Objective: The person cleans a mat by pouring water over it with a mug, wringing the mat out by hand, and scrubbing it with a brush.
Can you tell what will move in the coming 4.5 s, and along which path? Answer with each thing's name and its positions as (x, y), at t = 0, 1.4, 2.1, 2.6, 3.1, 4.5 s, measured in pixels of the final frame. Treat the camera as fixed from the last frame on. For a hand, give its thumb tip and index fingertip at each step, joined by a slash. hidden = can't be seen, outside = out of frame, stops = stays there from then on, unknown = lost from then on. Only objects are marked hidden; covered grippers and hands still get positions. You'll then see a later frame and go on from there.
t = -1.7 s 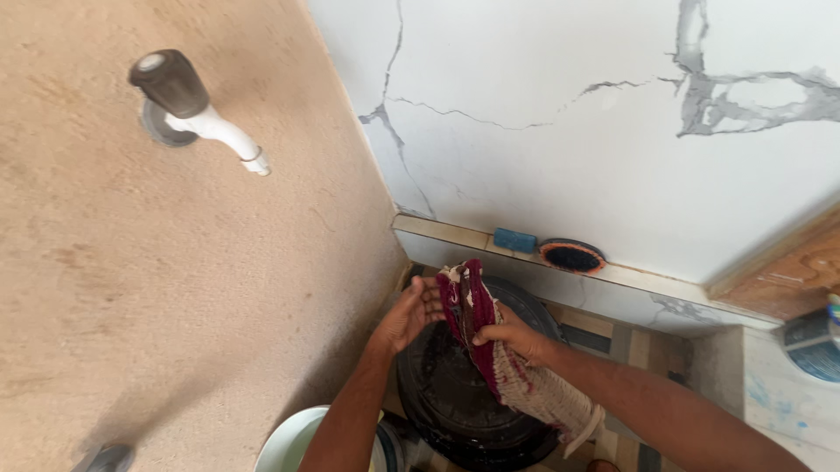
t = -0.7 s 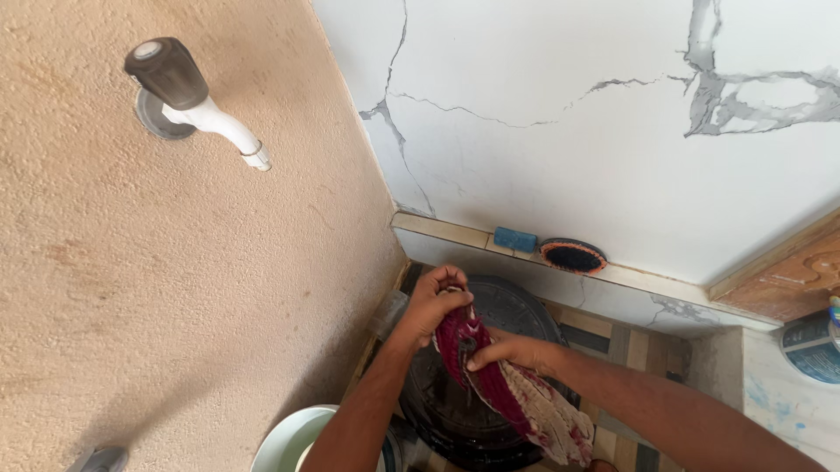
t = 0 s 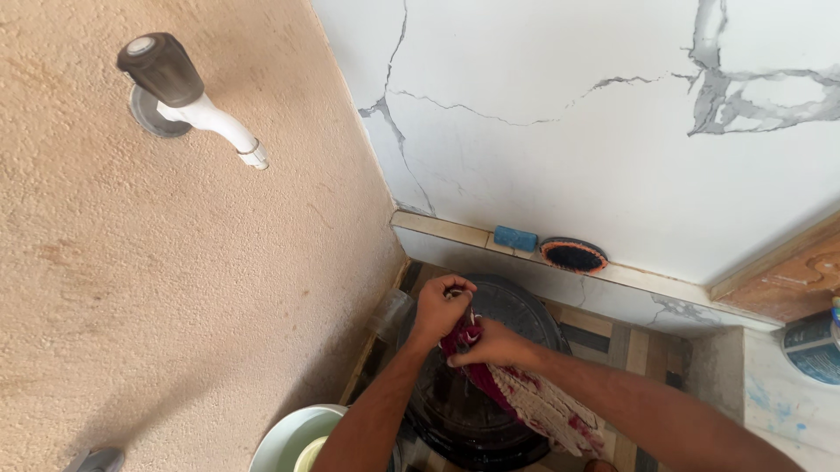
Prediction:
striped maroon and beige woven mat: (518, 391) (500, 392) (497, 393) (496, 394) (497, 392) (501, 380)
left hand: (468, 294)/(472, 291) (474, 286)/(469, 283) (477, 287)/(469, 271) (477, 287)/(468, 273) (475, 285)/(468, 279) (436, 317)/(412, 311)
right hand: (451, 363)/(451, 341) (449, 346)/(461, 337) (453, 339)/(460, 334) (452, 338)/(459, 332) (453, 338)/(458, 329) (443, 357)/(473, 326)

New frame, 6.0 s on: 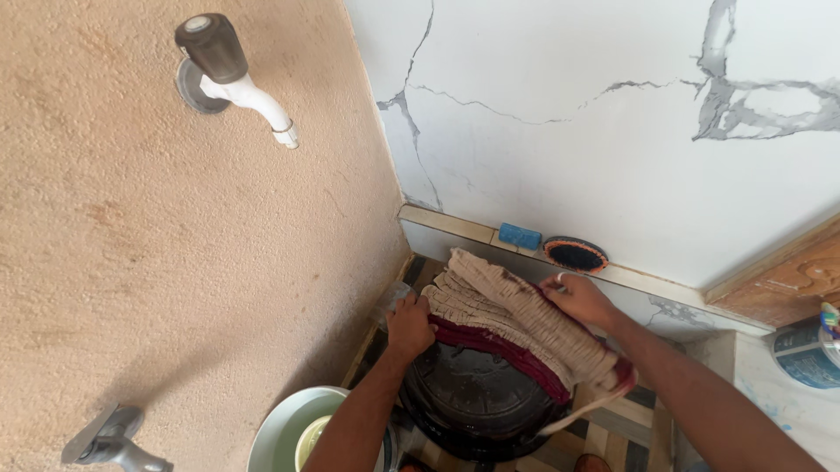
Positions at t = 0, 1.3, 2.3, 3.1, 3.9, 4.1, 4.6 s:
striped maroon and beige woven mat: (514, 325) (504, 312) (511, 330) (475, 350) (480, 348) stops
left hand: (435, 328)/(426, 308) (477, 341)/(480, 332) (435, 323)/(426, 321) (398, 363)/(387, 354) (416, 363)/(394, 363) (415, 363)/(395, 368) (400, 357)/(399, 354)
right hand: (546, 294)/(543, 290) (537, 302)/(544, 264) (529, 304)/(547, 257) (536, 285)/(547, 295) (560, 293)/(559, 296) (549, 303)/(571, 291) (562, 276)/(572, 291)

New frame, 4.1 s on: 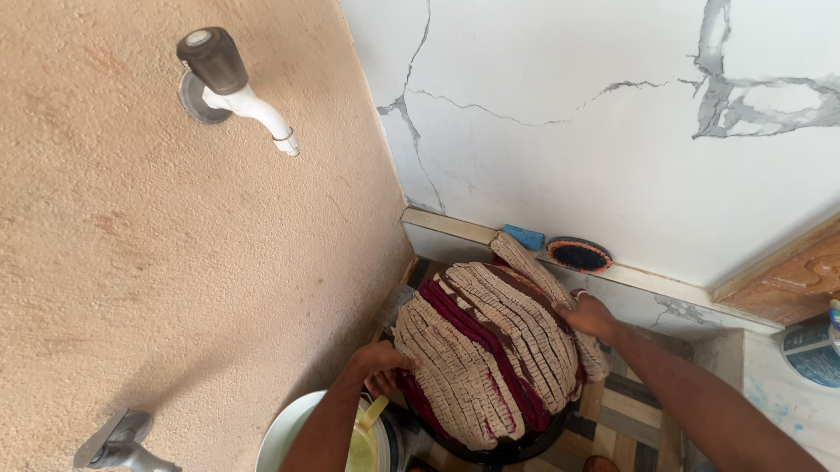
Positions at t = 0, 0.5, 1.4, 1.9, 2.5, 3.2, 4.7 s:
left hand: (420, 365)/(400, 370) (404, 359)/(404, 356) (378, 370)/(377, 369) (379, 352)/(374, 325) (472, 344)/(467, 308) (475, 351)/(466, 306) (463, 386)/(461, 305)
right hand: (553, 305)/(576, 293) (566, 279)/(576, 293) (578, 302)/(588, 304) (545, 321)/(559, 322) (503, 406)/(505, 396) (490, 441)/(505, 429) (527, 384)/(509, 305)

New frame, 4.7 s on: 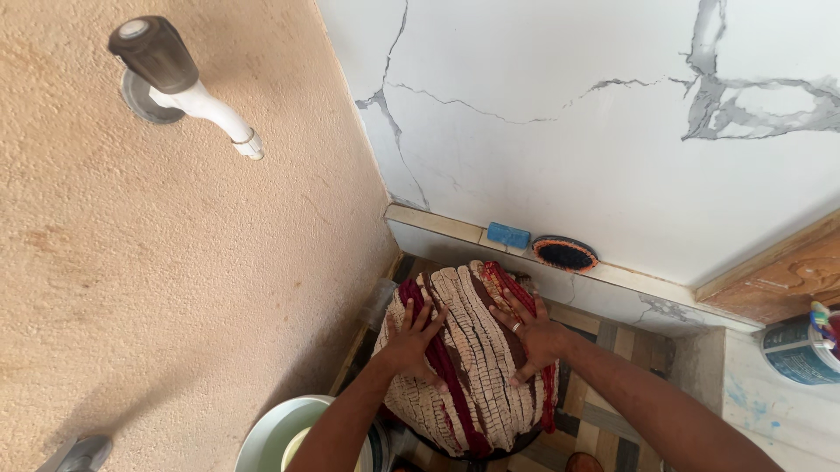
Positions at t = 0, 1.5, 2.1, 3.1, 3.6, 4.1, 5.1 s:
pale yellow plastic mug: (297, 452) (297, 452) (298, 452) (281, 448) (292, 455) outside (326, 344)
left hand: (445, 394)/(444, 308) (479, 369)/(438, 305) (489, 372)/(438, 303) (491, 371)/(436, 305) (492, 372)/(438, 307) stops
right hand: (512, 389)/(494, 307) (364, 394)/(360, 385) (338, 420)/(336, 406) outside/(291, 465) outside/(290, 453) (322, 448)/(310, 440) (392, 314)/(377, 283)

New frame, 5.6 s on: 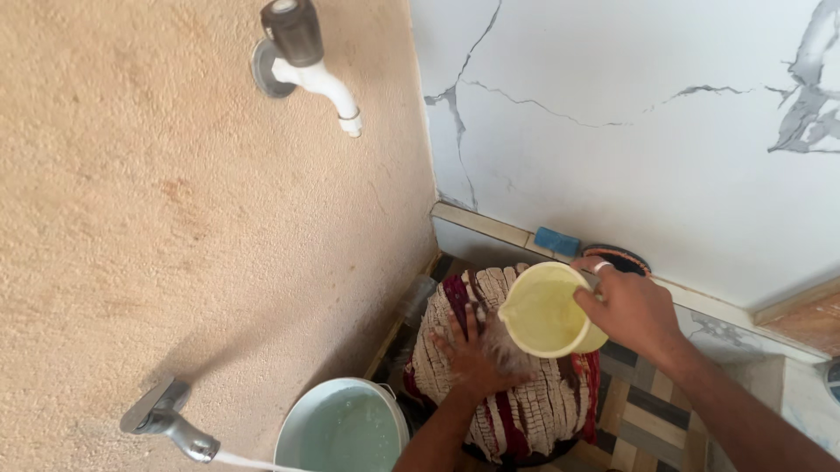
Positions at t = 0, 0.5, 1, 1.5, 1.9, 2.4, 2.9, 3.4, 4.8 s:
pale yellow plastic mug: (550, 309) (578, 302) (586, 297) (574, 322) (581, 295) (596, 310) (586, 310) (576, 294) (613, 306)
left hand: (534, 374)/(495, 309) (534, 354)/(497, 296) (543, 351)/(530, 314) (504, 316)/(472, 287) (611, 373)/(574, 320) (496, 309)/(473, 277) (447, 308)/(423, 305) (485, 322)/(447, 308) (592, 389)/(562, 348)
right hand: (580, 291)/(580, 266) (602, 293)/(609, 268) (609, 284)/(619, 268) (592, 308)/(602, 285) (595, 296)/(606, 274) (604, 293)/(624, 280) (598, 306)/(614, 280) (564, 300)/(580, 274) (569, 327)/(567, 298)

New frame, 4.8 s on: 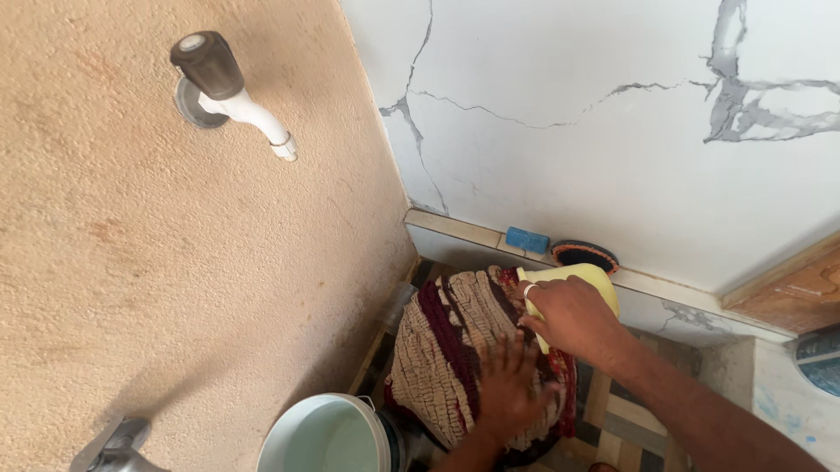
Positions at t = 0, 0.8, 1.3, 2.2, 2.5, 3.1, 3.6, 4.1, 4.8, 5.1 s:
pale yellow plastic mug: (564, 299) (567, 303) (559, 298) (309, 416) (327, 445) (326, 458) (286, 413) (418, 292) (537, 338) (558, 284)
left hand: (557, 380)/(530, 342) (413, 330)/(394, 341) (385, 336)/(399, 360) (425, 337)/(389, 343) (435, 331)/(395, 330) (433, 331)/(393, 328) (434, 328)/(395, 326) (423, 334)/(399, 324) stops
right hand: (524, 323)/(522, 294) (524, 314)/(524, 288) (520, 307)/(526, 272) (330, 452)/(297, 453) outside outside/(317, 462) (326, 397)/(313, 372) (429, 291)/(431, 261) (545, 316)/(522, 293) (568, 284)/(558, 261)

